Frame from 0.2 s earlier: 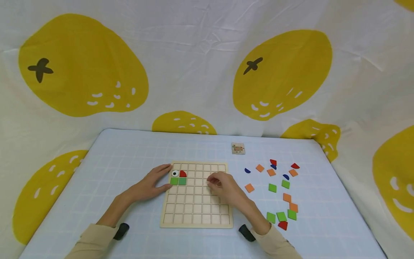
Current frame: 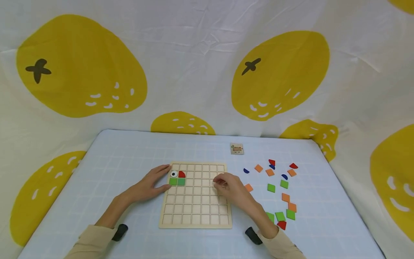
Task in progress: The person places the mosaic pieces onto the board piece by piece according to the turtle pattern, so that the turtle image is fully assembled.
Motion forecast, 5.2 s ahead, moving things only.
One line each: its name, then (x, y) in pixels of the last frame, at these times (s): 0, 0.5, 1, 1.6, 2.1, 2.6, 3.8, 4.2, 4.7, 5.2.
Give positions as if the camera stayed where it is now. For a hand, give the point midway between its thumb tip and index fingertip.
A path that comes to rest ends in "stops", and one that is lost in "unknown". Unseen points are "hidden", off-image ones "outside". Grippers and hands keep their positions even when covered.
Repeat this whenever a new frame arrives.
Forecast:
green square tile: (271, 188) (271, 188) (271, 188) (271, 188) (268, 187) (255, 182) (207, 180) (192, 185) (181, 190) (180, 189)
right hand: (213, 186) (234, 186) (256, 184) (268, 190) (265, 188) (253, 181) (206, 181) (192, 185) (181, 190) (180, 190)

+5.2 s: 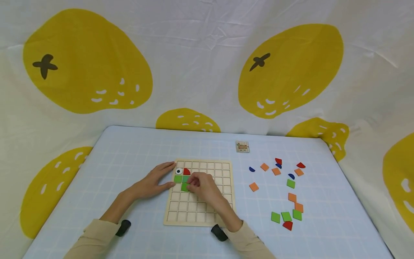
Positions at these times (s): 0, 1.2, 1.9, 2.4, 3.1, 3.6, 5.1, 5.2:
red quarter-circle tile: (288, 226) (288, 226) (288, 226) (288, 226) (288, 226) (288, 226) (284, 218) (283, 216)
right hand: (185, 188) (197, 188) (224, 189) (244, 192) (267, 202) (278, 214) (281, 220) (280, 219)

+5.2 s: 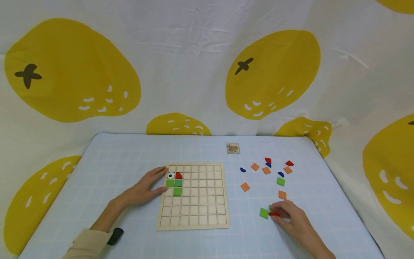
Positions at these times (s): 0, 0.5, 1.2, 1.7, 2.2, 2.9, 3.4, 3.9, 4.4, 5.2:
red quarter-circle tile: (274, 214) (262, 203) (243, 191) (228, 188) (210, 186) (189, 190) (179, 197) stops
right hand: (271, 216) (260, 207) (240, 195) (225, 189) (208, 188) (186, 191) (174, 197) (173, 200) (174, 202) (197, 189)

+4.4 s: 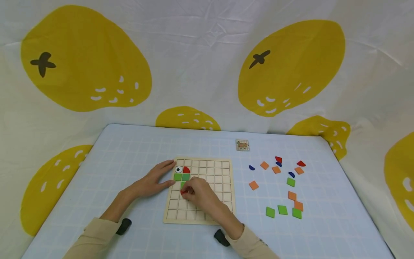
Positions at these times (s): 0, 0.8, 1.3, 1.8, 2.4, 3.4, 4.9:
orange square tile: (254, 185) (254, 185) (254, 185) (254, 185) (254, 185) (240, 179) (199, 180)
right hand: (180, 197) (205, 185) (228, 181) (246, 182) (252, 187) (239, 179) (199, 181)

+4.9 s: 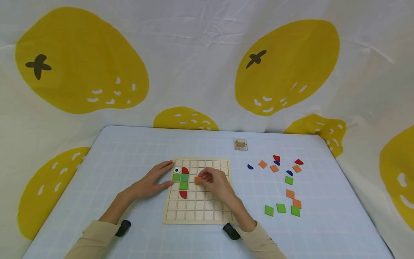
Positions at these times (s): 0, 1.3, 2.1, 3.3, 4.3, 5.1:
orange square tile: (290, 194) (290, 194) (290, 194) hidden (291, 193) (278, 187)
right hand: (198, 182) (191, 187) (209, 185) (264, 183) (286, 193) (273, 188)

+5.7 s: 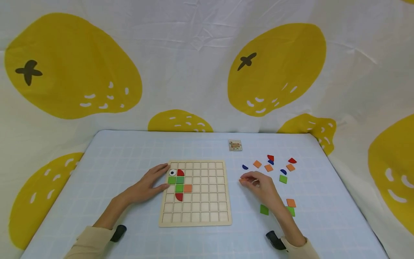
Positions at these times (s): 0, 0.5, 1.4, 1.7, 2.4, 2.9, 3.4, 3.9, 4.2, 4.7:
orange square tile: (244, 181) (221, 183) (192, 191) (188, 195) stops
right hand: (241, 182) (219, 183) (191, 191) (187, 195) (186, 199) (200, 193) (222, 190) (243, 186) (255, 186) (272, 191)

